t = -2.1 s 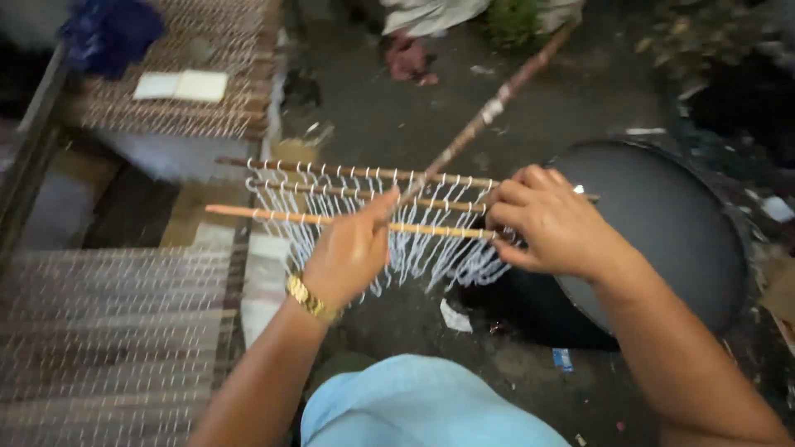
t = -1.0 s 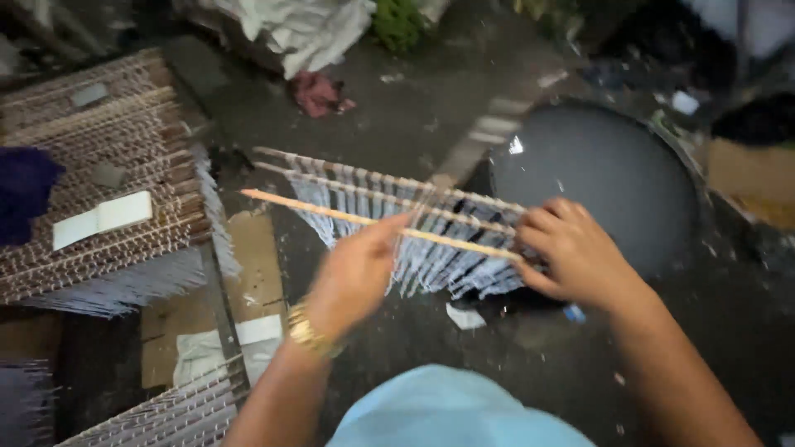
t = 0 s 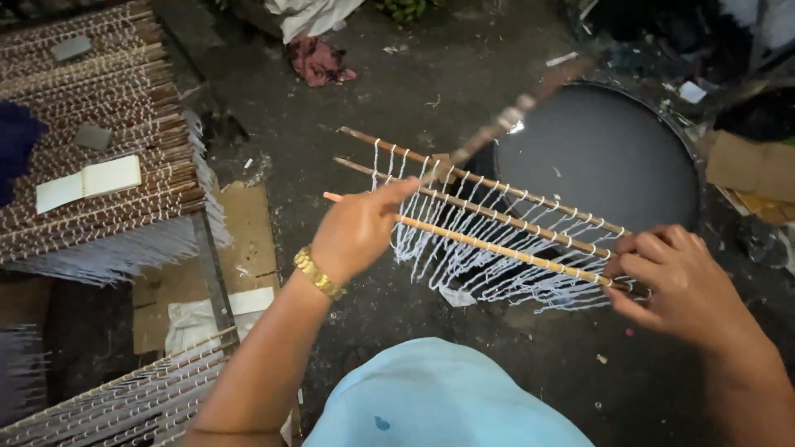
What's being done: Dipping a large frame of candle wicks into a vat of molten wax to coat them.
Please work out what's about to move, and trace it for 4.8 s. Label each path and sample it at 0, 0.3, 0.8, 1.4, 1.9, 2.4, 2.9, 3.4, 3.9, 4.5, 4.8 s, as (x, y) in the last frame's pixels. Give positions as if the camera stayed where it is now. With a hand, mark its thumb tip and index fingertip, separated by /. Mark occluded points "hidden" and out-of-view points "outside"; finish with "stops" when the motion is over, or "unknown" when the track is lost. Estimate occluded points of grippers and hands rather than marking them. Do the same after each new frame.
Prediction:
bunch of three wooden rods with white wicks: (484, 221) (486, 233) (493, 236) (502, 249) (508, 255) (518, 255) (568, 238) (681, 166) (703, 116) (564, 193) (595, 166)
thin wax-spotted wooden stick: (478, 140) (490, 150) (529, 159) (501, 124) (497, 111) (477, 105) (590, 165) (541, 142) (383, 282) (384, 288) (395, 288)
left hand: (385, 210)/(420, 185) (403, 210)/(422, 187) (427, 231)/(460, 205) (404, 190)/(428, 168) (411, 184)/(429, 166) (417, 171)/(438, 150) (478, 204)/(522, 186) (509, 181)/(516, 170) (377, 312)/(361, 321) (380, 321)/(377, 324) (392, 318)/(391, 324)
right hand: (613, 292)/(615, 278) (614, 303)/(617, 293) (616, 313)/(623, 303) (625, 330)/(629, 313) (629, 342)/(638, 328) (634, 351)/(641, 337) (680, 351)/(685, 339) (781, 248)/(779, 245) (767, 182)/(778, 175) (595, 269)/(596, 264) (657, 242)/(657, 233)

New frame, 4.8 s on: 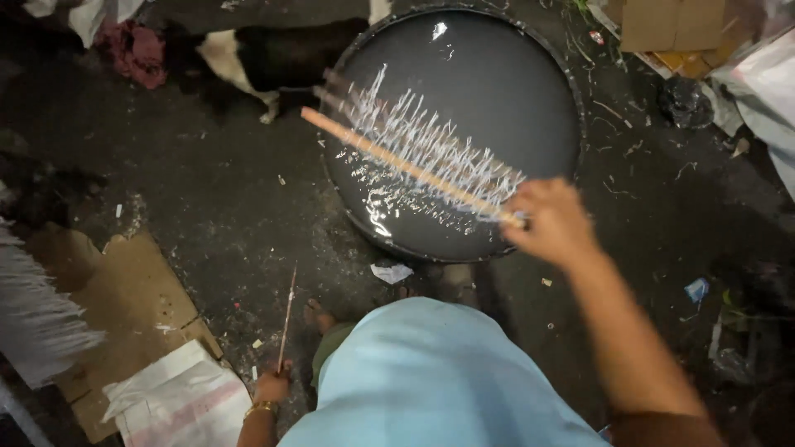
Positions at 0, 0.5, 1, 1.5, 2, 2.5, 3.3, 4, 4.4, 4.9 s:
bunch of three wooden rods with white wicks: (420, 151) (477, 97) (483, 98) (458, 108) (442, 128) (434, 135) (433, 134) (432, 139) stops
thin wax-spotted wooden stick: (286, 325) (275, 360) (293, 363) (274, 335) (386, 239) (427, 219) (262, 257) (267, 336) (273, 330) (275, 326)
left hand: (288, 363)/(293, 363) (284, 381)/(272, 383) (288, 389)/(290, 396) (271, 361)/(282, 376) (349, 282)/(355, 262) (412, 240)/(411, 220) (256, 306)/(257, 299) (263, 367)/(264, 361) (267, 361)/(271, 352) (268, 361)/(270, 352)
right hand: (507, 228)/(506, 215) (552, 138)/(554, 125) (568, 159)/(573, 145) (548, 175)/(552, 162) (524, 193)/(527, 181) (507, 206)/(522, 196) (506, 200)/(517, 192) (505, 204)/(506, 196) (499, 207)/(500, 199) (498, 207)/(499, 198)

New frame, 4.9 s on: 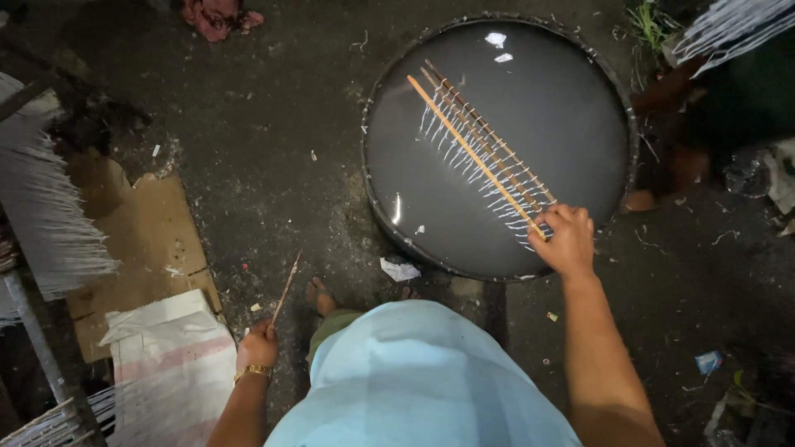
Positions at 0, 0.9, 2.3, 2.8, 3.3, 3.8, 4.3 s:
bunch of three wooden rods with white wicks: (482, 151) (480, 152) (550, 93) (551, 85) (560, 74) (563, 73) (581, 77)
thin wax-spotted wooden stick: (283, 296) (287, 290) (454, 167) (455, 169) (405, 230) (405, 164) (426, 159)
left hand: (270, 327)/(273, 319) (268, 329)/(272, 320) (384, 222)/(393, 197) (382, 230)/(390, 208) (376, 248)/(378, 254) (341, 230)/(349, 203) (384, 197)/(390, 178)
right hand: (532, 230)/(535, 222) (523, 228)/(527, 221) (677, 203)/(685, 182) (686, 203)/(697, 178) (726, 192)/(743, 164) (731, 202)/(745, 172) (758, 211)/(773, 188)

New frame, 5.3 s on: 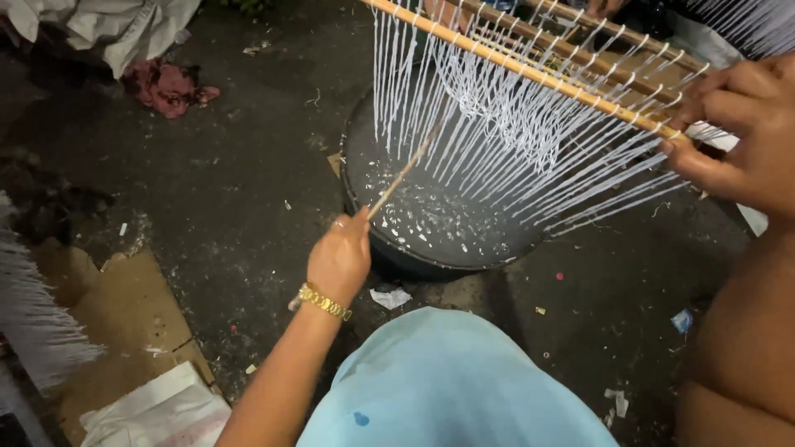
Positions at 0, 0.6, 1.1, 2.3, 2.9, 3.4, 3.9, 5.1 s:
bunch of three wooden rods with white wicks: (522, 77) (530, 78) (535, 81) hidden hidden (502, 85) (489, 103) (506, 82)
thin wax-spotted wooden stick: (393, 186) (359, 174) (358, 206) (346, 217) (323, 193) (324, 238) (404, 159) (467, 202)
left hand: (364, 229)/(366, 211) (326, 245)/(324, 222) (339, 239)/(342, 234) (338, 234)/(336, 240) (310, 221)/(308, 210) (291, 281)/(294, 260) (374, 194)/(378, 164) (401, 262)/(408, 240)
right hand: (665, 140)/(681, 131) (681, 140)/(695, 121) (677, 138)/(689, 124) unknown

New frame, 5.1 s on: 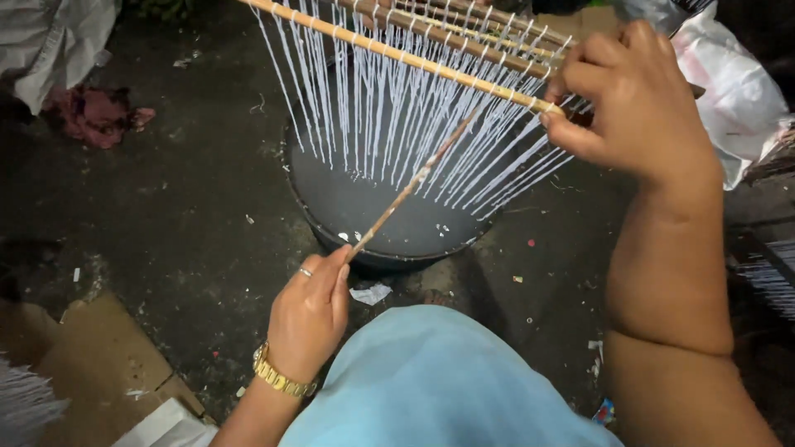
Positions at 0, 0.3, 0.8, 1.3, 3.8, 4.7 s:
bunch of three wooden rods with white wicks: (416, 68) (406, 74) (404, 73) (387, 74) (267, 267) outside
thin wax-spotted wooden stick: (400, 199) (408, 186) (381, 233) (402, 226) (294, 434) (126, 444)
left hand: (342, 271)/(346, 247) (368, 236)/(369, 215) (359, 258)/(364, 250) (343, 292)/(347, 265) outside outside
right hand: (552, 118)/(556, 102) (541, 121)/(547, 105) (541, 109)/(546, 94) (521, 106)/(529, 84) (355, 183)/(354, 167) (18, 202)/outside

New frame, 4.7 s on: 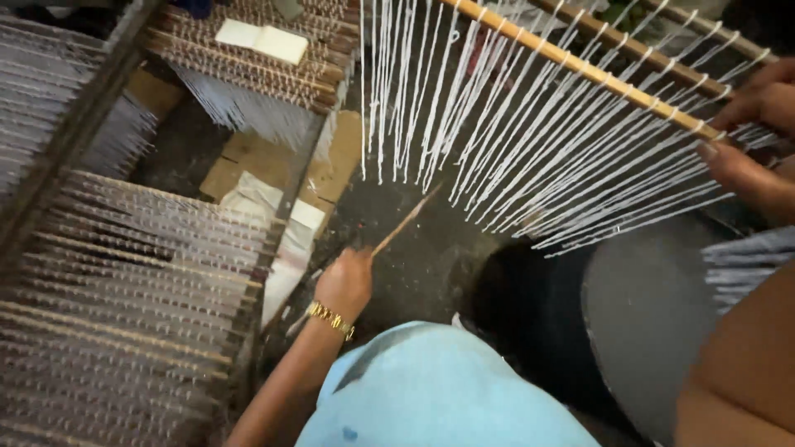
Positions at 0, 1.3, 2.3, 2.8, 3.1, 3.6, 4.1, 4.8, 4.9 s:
bunch of three wooden rods with white wicks: (559, 87) outside (154, 138) (162, 166) (158, 173) (159, 176) (157, 178) (178, 183) (175, 178)
thin wax-spotted wooden stick: (388, 238) (257, 233) (178, 282) (194, 293) (191, 296) (192, 293) (192, 282) (199, 229) (207, 216)
left hand: (366, 267)/(366, 269) (251, 269)/(253, 253) (173, 352)/(169, 333) (184, 360)/(186, 344) (178, 360)/(180, 342) (176, 354)/(181, 338) (177, 343)/(179, 327) (189, 292)/(186, 274) (198, 272)/(195, 255)
right hand: (708, 150)/(722, 123) outside (235, 162)/(241, 158) (241, 197)/(248, 195) (237, 204)/(246, 201) (240, 210)/(245, 205) (239, 210)/(243, 205) (306, 219)/(306, 222) (305, 206)/(304, 208)

